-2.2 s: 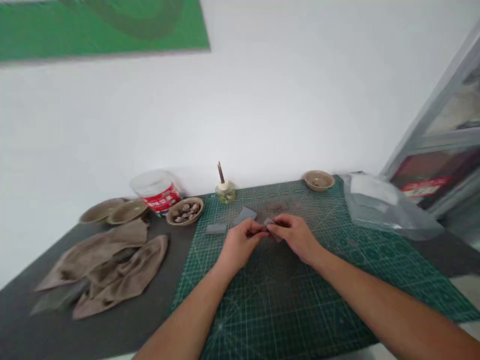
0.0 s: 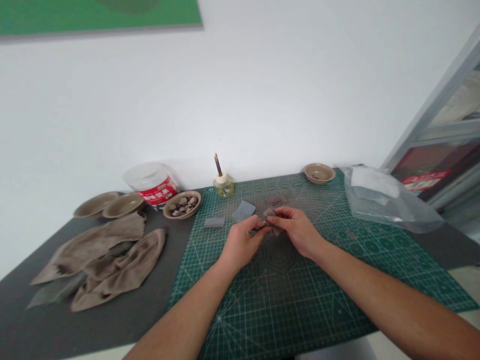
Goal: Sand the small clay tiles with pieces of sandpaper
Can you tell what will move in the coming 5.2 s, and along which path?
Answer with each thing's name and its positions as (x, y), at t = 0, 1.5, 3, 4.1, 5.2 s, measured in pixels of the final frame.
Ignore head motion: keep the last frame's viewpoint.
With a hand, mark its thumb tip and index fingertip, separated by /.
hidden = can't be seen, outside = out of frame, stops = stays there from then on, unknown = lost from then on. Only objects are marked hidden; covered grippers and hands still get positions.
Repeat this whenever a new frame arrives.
left hand: (268, 230)/(267, 233) (266, 222)/(268, 219) (263, 226)/(261, 231) (263, 227)/(261, 231) (262, 221)/(260, 219)
right hand: (270, 220)/(269, 219) (271, 218)/(268, 218) (268, 222)/(266, 224) (268, 220)/(266, 224) (272, 214)/(272, 209)

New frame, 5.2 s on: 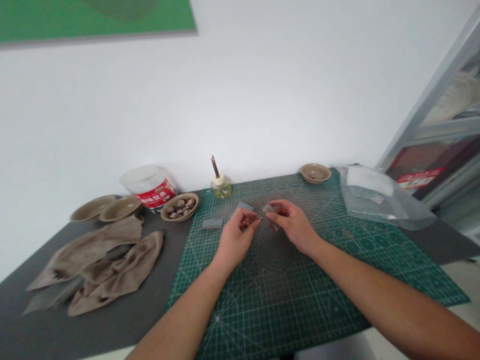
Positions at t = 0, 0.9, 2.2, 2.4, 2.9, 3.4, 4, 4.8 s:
worn gray-brown sandpaper piece: (269, 210) (269, 213) (262, 214) (262, 214) (265, 218) (268, 222) (260, 226) (261, 225)
right hand: (268, 215)/(269, 209) (266, 217)/(260, 217) (263, 228)/(263, 214) (264, 226)/(263, 215) (268, 227)/(270, 220) (268, 228)/(267, 225) (265, 231)/(253, 218) (269, 228)/(255, 216)

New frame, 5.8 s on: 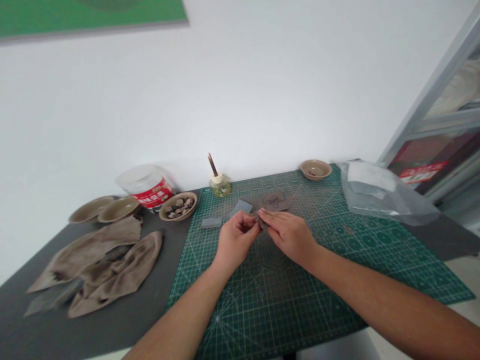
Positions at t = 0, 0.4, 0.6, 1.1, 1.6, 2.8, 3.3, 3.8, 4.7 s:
worn gray-brown sandpaper piece: (262, 222) (269, 215) (269, 212) (263, 221) (262, 225) (262, 220) (265, 227) (266, 242) (263, 243)
small dark clay tile: (257, 220) (258, 219) (258, 217) (257, 219) (255, 221) (255, 216) (244, 214) (258, 226) (258, 234)
left hand: (260, 226)/(255, 228) (260, 223)/(254, 222) (261, 223)/(258, 215) (261, 226)/(257, 226) (260, 225)/(256, 228) (260, 221)/(254, 225) (248, 215)/(240, 217) (258, 229)/(260, 226) (256, 243)/(267, 236)
right hand: (267, 227)/(255, 215) (274, 219)/(262, 208) (274, 218)/(262, 205) (269, 225)/(255, 212) (267, 227)/(251, 216) (266, 224)/(254, 212) (264, 227)/(260, 217) (260, 230)/(258, 223) (266, 247)/(261, 248)

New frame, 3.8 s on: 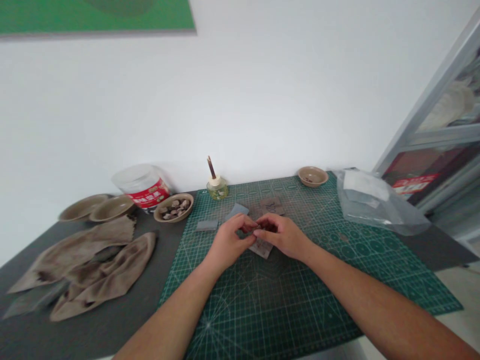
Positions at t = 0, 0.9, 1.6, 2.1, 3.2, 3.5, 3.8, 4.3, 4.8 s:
left hand: (254, 234)/(256, 231) (251, 248)/(262, 241) (250, 246)/(264, 241) (248, 247)/(261, 218) (248, 248)/(256, 235) (248, 248)/(252, 237) (248, 248)/(251, 239) (249, 248)/(255, 238) (250, 234)/(254, 230)
right hand: (256, 235)/(254, 228) (261, 253)/(256, 253) (262, 247)/(265, 249) (262, 251)/(265, 253) (260, 251)/(263, 252) (263, 251)/(267, 253) (259, 248)/(262, 250) (261, 252)/(263, 253) (257, 247)/(261, 226)

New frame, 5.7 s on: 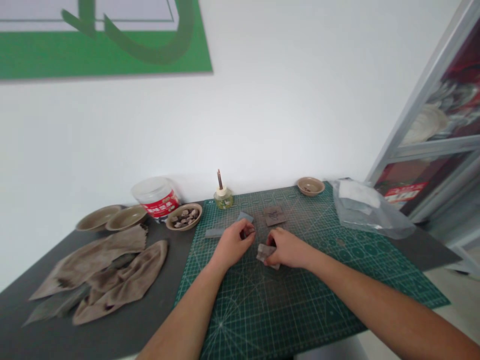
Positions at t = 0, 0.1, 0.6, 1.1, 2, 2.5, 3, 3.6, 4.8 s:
worn gray-brown sandpaper piece: (267, 255) (267, 245) (283, 240) (311, 203) (299, 214) stops
gray-brown sandpaper square: (274, 216) (274, 216) (274, 216) (274, 216) (269, 219) (263, 218) (267, 224) (265, 229) (268, 232)
right hand: (267, 264)/(270, 248) (268, 257)/(269, 241) (282, 247)/(282, 243) (310, 208)/(309, 209) (276, 230)/(268, 217) (270, 224)/(270, 225) (266, 231)/(266, 229) (260, 230)/(261, 218) (263, 231)/(261, 234)

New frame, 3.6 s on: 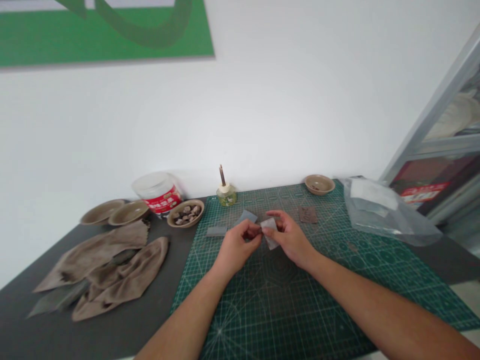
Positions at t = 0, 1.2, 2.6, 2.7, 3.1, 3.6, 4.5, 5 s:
gray-brown sandpaper square: (270, 232) (273, 237) (280, 230) (277, 232) (274, 234) (276, 234) (275, 231) (275, 235)
right hand: (264, 231)/(266, 217) (267, 232)/(265, 235) (271, 226)/(270, 230) (271, 228)/(268, 231) (269, 230)/(265, 230) (268, 230)/(267, 233) (271, 227)/(268, 231) (269, 229)/(265, 235)

